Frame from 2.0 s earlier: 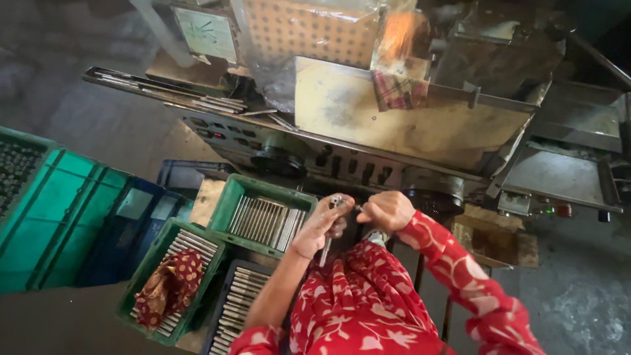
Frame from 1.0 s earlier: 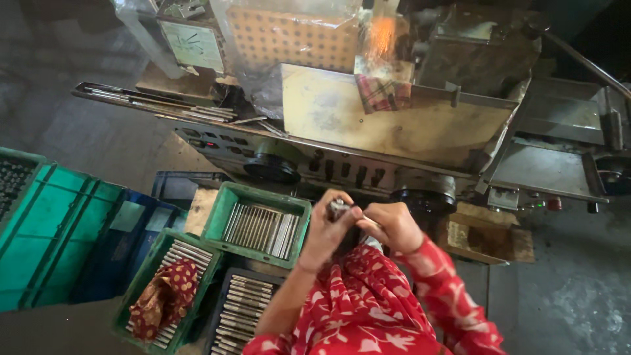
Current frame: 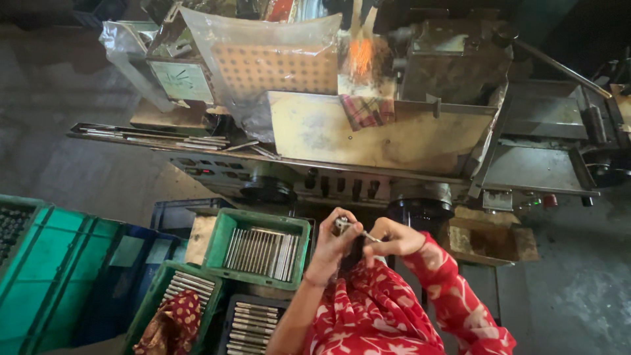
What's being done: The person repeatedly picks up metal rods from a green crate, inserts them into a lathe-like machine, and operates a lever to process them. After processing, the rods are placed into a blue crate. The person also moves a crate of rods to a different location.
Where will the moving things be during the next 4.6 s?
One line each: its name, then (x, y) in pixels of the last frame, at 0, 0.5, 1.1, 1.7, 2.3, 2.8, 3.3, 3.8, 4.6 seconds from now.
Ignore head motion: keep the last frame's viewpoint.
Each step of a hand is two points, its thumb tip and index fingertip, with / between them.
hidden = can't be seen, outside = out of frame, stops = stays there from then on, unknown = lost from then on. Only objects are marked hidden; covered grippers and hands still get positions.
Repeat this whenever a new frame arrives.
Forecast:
steel rod: (340, 233) (285, 287) (315, 184) (371, 78) (366, 80) (364, 82) (363, 83) (364, 78) (376, 52)
steel rod: hidden hidden hidden hidden hidden hidden hidden (348, 69) (362, 66)
ring-shaped metal drive clamp: (342, 224) (275, 267) (315, 180) hidden hidden hidden hidden hidden (360, 39)
ring-shaped metal drive clamp: hidden hidden hidden hidden hidden hidden hidden (328, 67) (339, 56)
small metal hex key: (372, 237) (398, 255) (452, 175) (606, 113) hidden hidden hidden (599, 130) (592, 124)
long metal lever with round hub: (562, 68) (562, 68) (562, 68) (551, 72) (550, 82) (549, 83) (549, 84) (547, 91) (549, 90)
left hand: (358, 225)/(354, 225) (271, 252)/(275, 250) (325, 193)/(316, 187) (358, 62)/(359, 66) (349, 63)/(350, 59) (347, 62)/(346, 60) (347, 65)/(346, 66) (349, 65)/(339, 60) (365, 51)/(353, 50)
right hand: (366, 249)/(372, 259) (394, 253)/(403, 260) (451, 174)/(457, 175) (587, 107)/(594, 122) (597, 117)/(592, 138) (600, 119)/(593, 137) (602, 116)/(592, 138) (598, 128)/(591, 152) (605, 119)/(600, 132)

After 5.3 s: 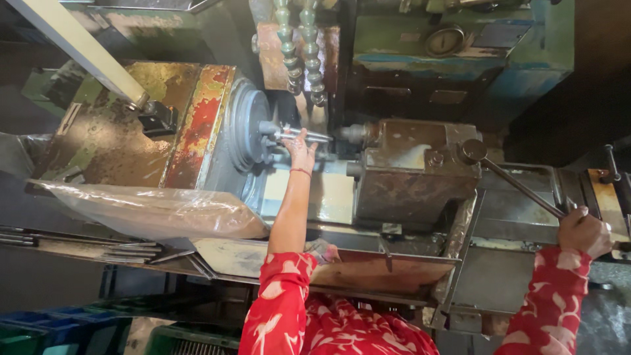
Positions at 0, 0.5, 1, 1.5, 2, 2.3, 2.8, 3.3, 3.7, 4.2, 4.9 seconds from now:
steel rod: (304, 138) (300, 135) (301, 139) (283, 215) (209, 340) outside outside outside outside outside outside
ring-shaped metal drive clamp: (279, 135) (276, 135) (277, 134) (283, 203) (225, 317) (223, 338) outside outside (241, 314) (325, 323) (329, 327)
small metal hex key: (577, 209) (576, 213) (481, 241) (396, 267) (319, 290) (254, 313) (253, 337) (232, 342) (281, 306) (353, 318) (354, 321)
long metal lever with round hub: (524, 188) (522, 193) (539, 193) stops
left hand: (307, 125)/(288, 122) (302, 122)/(285, 120) (299, 117)/(287, 118) (290, 214)/(293, 215) (238, 306)/(237, 313) (232, 320)/(234, 342) (240, 351)/outside (208, 342)/outside (260, 328)/(258, 332) outside/(260, 350) outside
right hand: (585, 202)/(580, 214) (570, 213)/(568, 228) (563, 255)/(567, 265) (455, 303)/(454, 316) (319, 289)/(318, 290) (258, 309)/(258, 317) (249, 321)/(250, 335) (232, 340)/(227, 334) (268, 309)/(268, 302) (347, 319)/(346, 312) (350, 324)/(348, 315)

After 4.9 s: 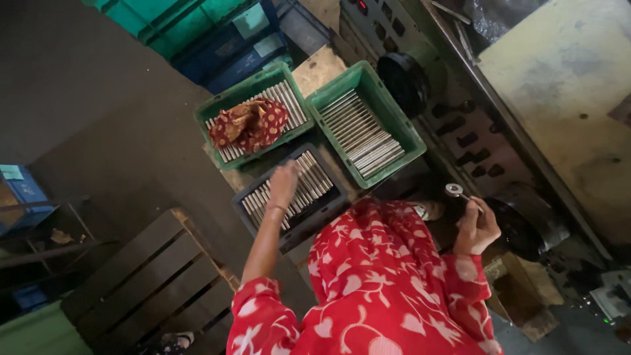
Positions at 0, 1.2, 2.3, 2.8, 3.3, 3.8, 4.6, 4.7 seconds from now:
steel rod: hidden (392, 186) (417, 169) (422, 173) (404, 192) (410, 179) (325, 150) (344, 126)
ring-shaped metal drive clamp: (454, 189) (405, 190) (424, 166) (432, 171) (445, 165) (432, 169) (332, 119) (348, 121)
small metal hex key: (475, 204) hidden (443, 190) (443, 204) (455, 193) (432, 199) (460, 218) (476, 217)
left hand: (299, 171)/(302, 167) (408, 196)/(414, 180) (440, 184)/(437, 171) (444, 190)/(442, 180) (453, 179)/(448, 176) (435, 182)/(434, 178) (345, 120)/(339, 120) (356, 125)/(349, 120)
right hand: (472, 203)/(473, 198) (426, 177)/(419, 190) (438, 196)/(457, 188) (434, 208)/(447, 204) (443, 210)/(442, 216) (419, 210)/(420, 214) (458, 217)/(457, 227) (473, 214)/(471, 223)

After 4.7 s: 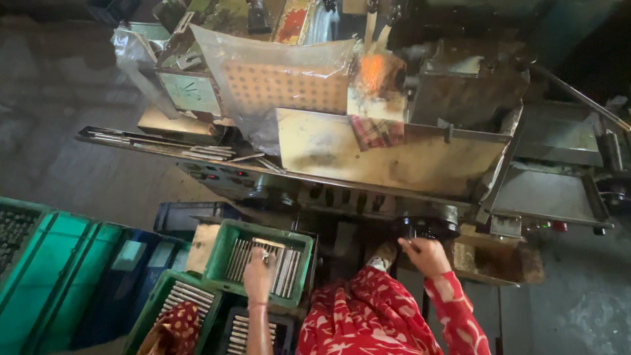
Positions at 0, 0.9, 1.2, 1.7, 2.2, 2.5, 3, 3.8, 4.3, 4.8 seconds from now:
steel rod: hidden hidden hidden hidden hidden hidden hidden (367, 74) (361, 83) (351, 83)
steel rod: (264, 262) (380, 140) (378, 102) (364, 107) (363, 108) (363, 105) (363, 106) (376, 73) (368, 82) (359, 79)
ring-shaped metal drive clamp: hidden hidden hidden hidden hidden hidden hidden (349, 60) (340, 75) (330, 81)
ring-shaped metal drive clamp: (264, 256) (377, 138) hidden hidden hidden hidden hidden (360, 59) (349, 74) (338, 76)
small metal hex key: (405, 242) (521, 147) hidden hidden hidden hidden hidden hidden hidden (613, 155)
long metal lever with round hub: (586, 100) (586, 100) (565, 107) (561, 115) (562, 118) (562, 116) (562, 118) (563, 114) (565, 116) (562, 125)
left hand: (272, 254)/(265, 254) (389, 145)/(385, 138) (368, 70)/(370, 76) (353, 70)/(354, 70) (351, 76)/(349, 77) (355, 70)/(354, 74) (353, 76)/(357, 73) (372, 63)/(358, 58) (364, 70)/(349, 69) (354, 70)/(337, 68)
right hand: (401, 242)/(408, 248) (520, 148)/(528, 152) (598, 126)/(608, 141) (608, 139)/(603, 163) (612, 148)/(609, 160) (613, 147)/(609, 158) (616, 147)/(610, 160) (617, 143)/(616, 151) (630, 143)/(622, 155) (614, 156)/(607, 177)

